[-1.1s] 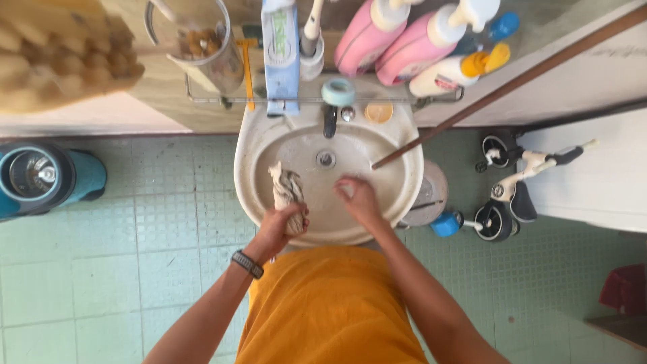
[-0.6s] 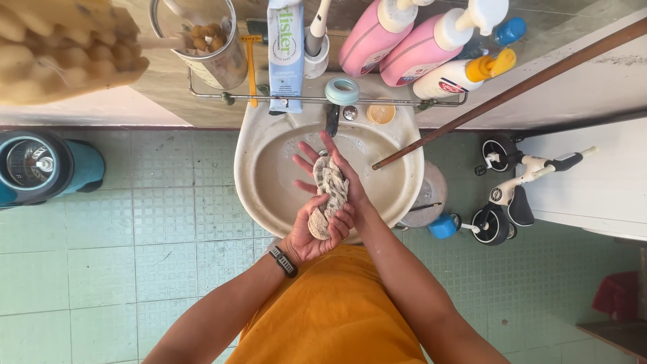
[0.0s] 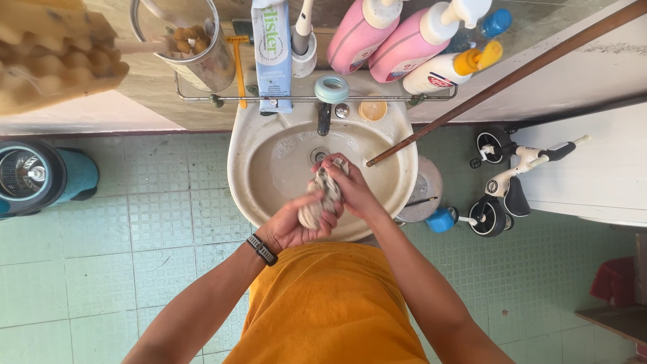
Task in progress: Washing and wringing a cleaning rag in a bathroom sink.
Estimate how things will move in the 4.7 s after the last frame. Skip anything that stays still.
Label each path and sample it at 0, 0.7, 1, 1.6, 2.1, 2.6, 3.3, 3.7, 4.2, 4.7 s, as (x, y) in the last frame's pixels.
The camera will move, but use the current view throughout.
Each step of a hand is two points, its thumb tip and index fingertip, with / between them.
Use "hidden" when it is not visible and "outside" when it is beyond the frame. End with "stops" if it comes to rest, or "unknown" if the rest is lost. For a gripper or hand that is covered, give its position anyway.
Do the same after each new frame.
beige cleaning rag: (322, 195) (345, 208) (377, 221) (363, 226) (354, 201) (351, 198) (370, 205) (349, 220) (327, 192) (338, 188)
left hand: (318, 190)/(339, 198) (359, 225)/(358, 217) (372, 211)/(396, 224) (375, 235)/(380, 232) (362, 222)/(350, 202) (359, 209)/(347, 189) (366, 209)/(387, 211) (353, 217)/(370, 215) (346, 209)/(340, 200) (356, 196)/(333, 184)
right hand: (327, 164)/(321, 166) (353, 182)/(346, 163) (396, 166)/(370, 165) (372, 159)/(389, 193) (363, 157)/(361, 190) (369, 157)/(356, 186) (387, 156)/(367, 145) (364, 147)/(379, 185) (312, 157)/(326, 184) (323, 152)/(332, 178)

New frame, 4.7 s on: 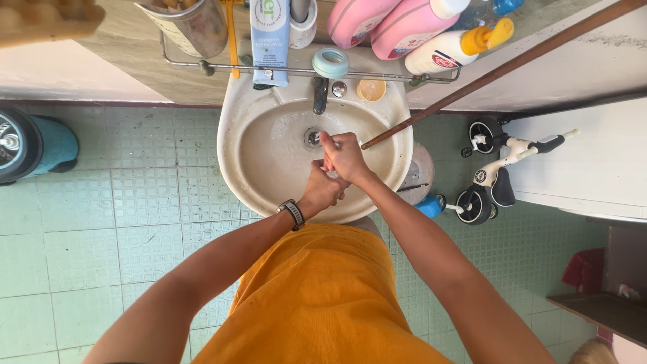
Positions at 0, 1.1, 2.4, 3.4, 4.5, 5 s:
beige cleaning rag: (334, 171) (262, 147) (341, 161) (252, 204) (218, 233) (213, 233)
left hand: (352, 180)/(329, 167) (275, 159)/(266, 153) (325, 173)/(319, 160) (167, 162)/(225, 166) (147, 231)/(182, 246) (146, 228)/(182, 244)
right hand: (320, 133)/(328, 160) (342, 164)/(339, 159) (367, 154)/(349, 146) (307, 218)/(304, 186) (322, 120)/(309, 123) (316, 118)/(321, 121)

